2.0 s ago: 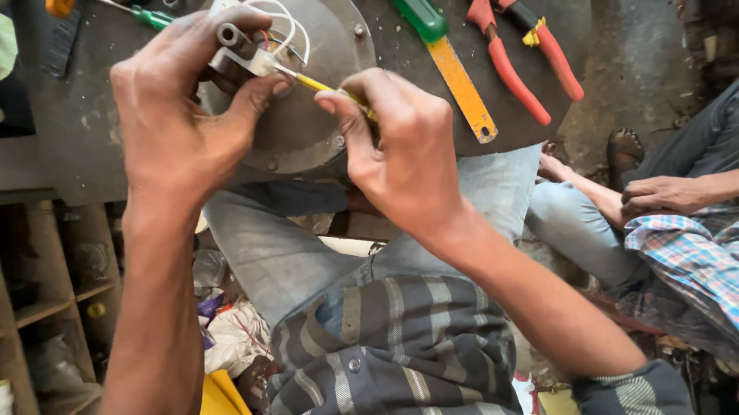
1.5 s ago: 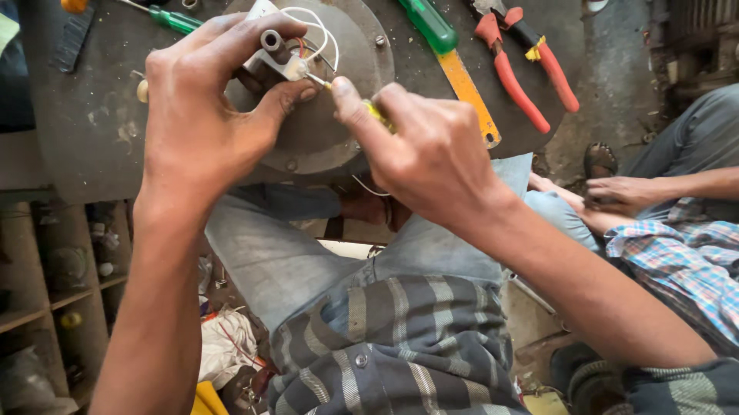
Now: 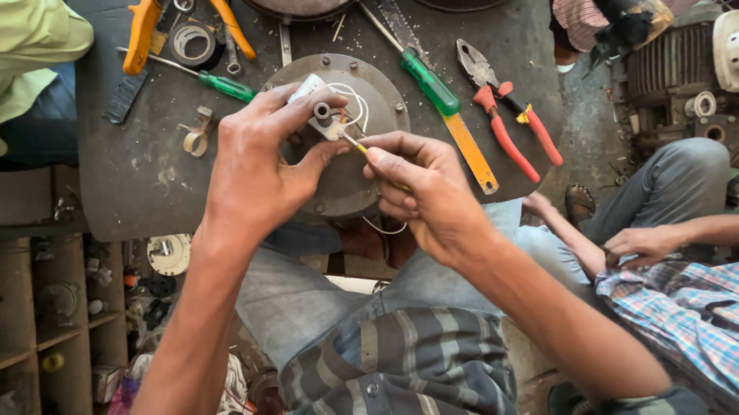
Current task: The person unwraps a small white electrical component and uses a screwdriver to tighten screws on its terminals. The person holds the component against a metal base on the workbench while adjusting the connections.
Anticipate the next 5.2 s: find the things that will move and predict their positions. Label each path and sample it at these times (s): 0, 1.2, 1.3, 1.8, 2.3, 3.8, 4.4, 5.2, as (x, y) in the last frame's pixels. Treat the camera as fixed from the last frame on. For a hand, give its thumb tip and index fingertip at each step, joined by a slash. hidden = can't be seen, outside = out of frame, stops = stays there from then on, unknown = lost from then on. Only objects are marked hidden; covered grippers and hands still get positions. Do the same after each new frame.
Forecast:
small yellow screwdriver: (365, 151) (358, 154) (357, 154) (384, 160) (385, 152) (376, 156) (395, 156) (366, 180)
left hand: (337, 145)/(337, 95) (328, 145)/(325, 98) (330, 142)/(325, 96) (330, 132)/(321, 70) (337, 131)/(329, 77) (333, 136)/(320, 77) (324, 145)/(336, 97) (312, 160)/(306, 153)
right hand: (379, 155)/(365, 149) (367, 160)/(358, 155) (369, 157)/(357, 156) (370, 158)/(368, 138) (371, 146)/(374, 130) (370, 157)/(369, 133) (373, 149)/(363, 125) (354, 172)/(335, 154)

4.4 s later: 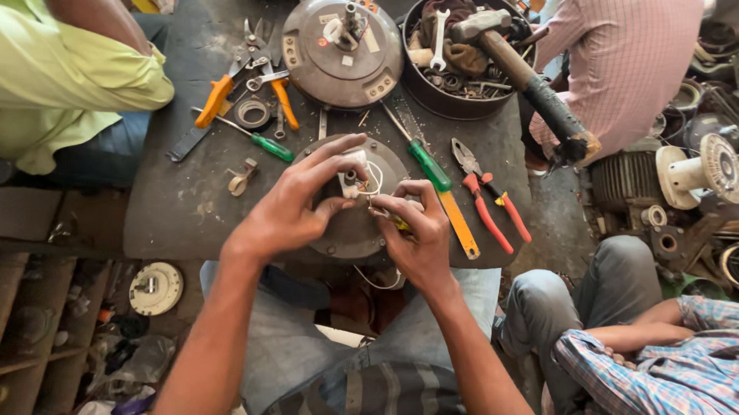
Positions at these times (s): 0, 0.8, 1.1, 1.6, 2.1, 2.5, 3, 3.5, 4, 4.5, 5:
small yellow screwdriver: (398, 222) (374, 237) (379, 234) (369, 233) (362, 232) (357, 231) (356, 231) (358, 227) (361, 235) (372, 230) (416, 238)
left hand: (345, 206)/(362, 172) (335, 216)/(331, 210) (338, 227)/(335, 217) (329, 208)/(330, 174) (331, 204)/(358, 151) (326, 198)/(371, 161) (329, 191)/(368, 163) (332, 192)/(369, 164) (331, 191)/(371, 161) (350, 205)/(374, 173) (348, 212)/(374, 167)
right hand: (382, 215)/(377, 195) (364, 231)/(353, 214) (371, 232)/(349, 215) (370, 215)/(357, 203) (365, 210)/(359, 199) (365, 215)/(356, 199) (360, 214)/(354, 198) (362, 208)/(357, 196) (376, 223)/(354, 199) (378, 215)/(369, 191) (397, 227)/(421, 209)

